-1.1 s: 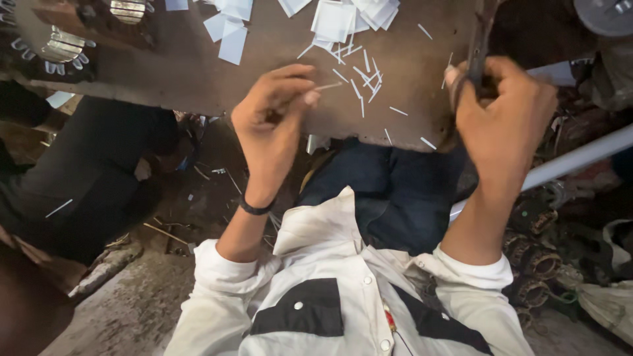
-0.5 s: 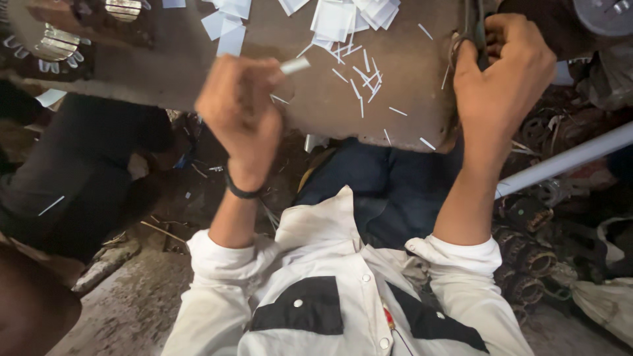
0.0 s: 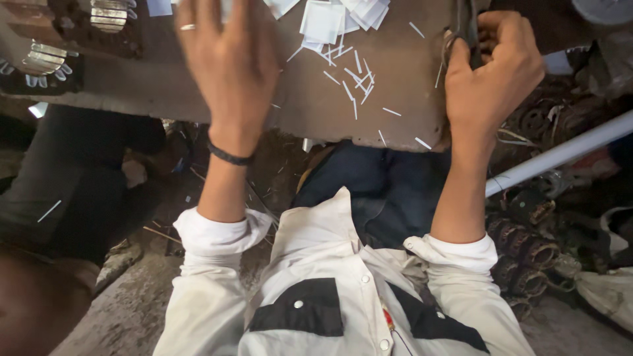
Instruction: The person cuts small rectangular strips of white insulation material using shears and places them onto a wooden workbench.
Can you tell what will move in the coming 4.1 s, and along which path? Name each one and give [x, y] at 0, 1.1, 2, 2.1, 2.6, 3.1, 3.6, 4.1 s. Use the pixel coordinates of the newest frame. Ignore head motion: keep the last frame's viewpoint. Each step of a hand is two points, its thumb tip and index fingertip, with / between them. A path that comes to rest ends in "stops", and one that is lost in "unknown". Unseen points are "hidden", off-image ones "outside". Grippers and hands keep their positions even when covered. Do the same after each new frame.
large metal shears: [465, 24] [496, 93] [368, 147] [360, 143] [366, 144] [362, 142] [361, 143] [346, 139]
white insulation piece: hidden [331, 52] [332, 49] [334, 52] [343, 68] [334, 66] [323, 57] [310, 54]
left hand: [254, 32]/outside [332, 47]/[320, 22] [328, 54]/[330, 27] [327, 55]/[324, 18] [349, 73]/[353, 40] [335, 49]/[329, 39] [315, 52]/[324, 32] [312, 52]/[311, 19]
right hand: [462, 38]/[480, 29] [461, 164]/[444, 148] [374, 235]/[360, 214] [367, 230]/[359, 212] [363, 224]/[362, 206] [349, 207]/[360, 207] [358, 220]/[360, 203] [353, 216]/[352, 204]

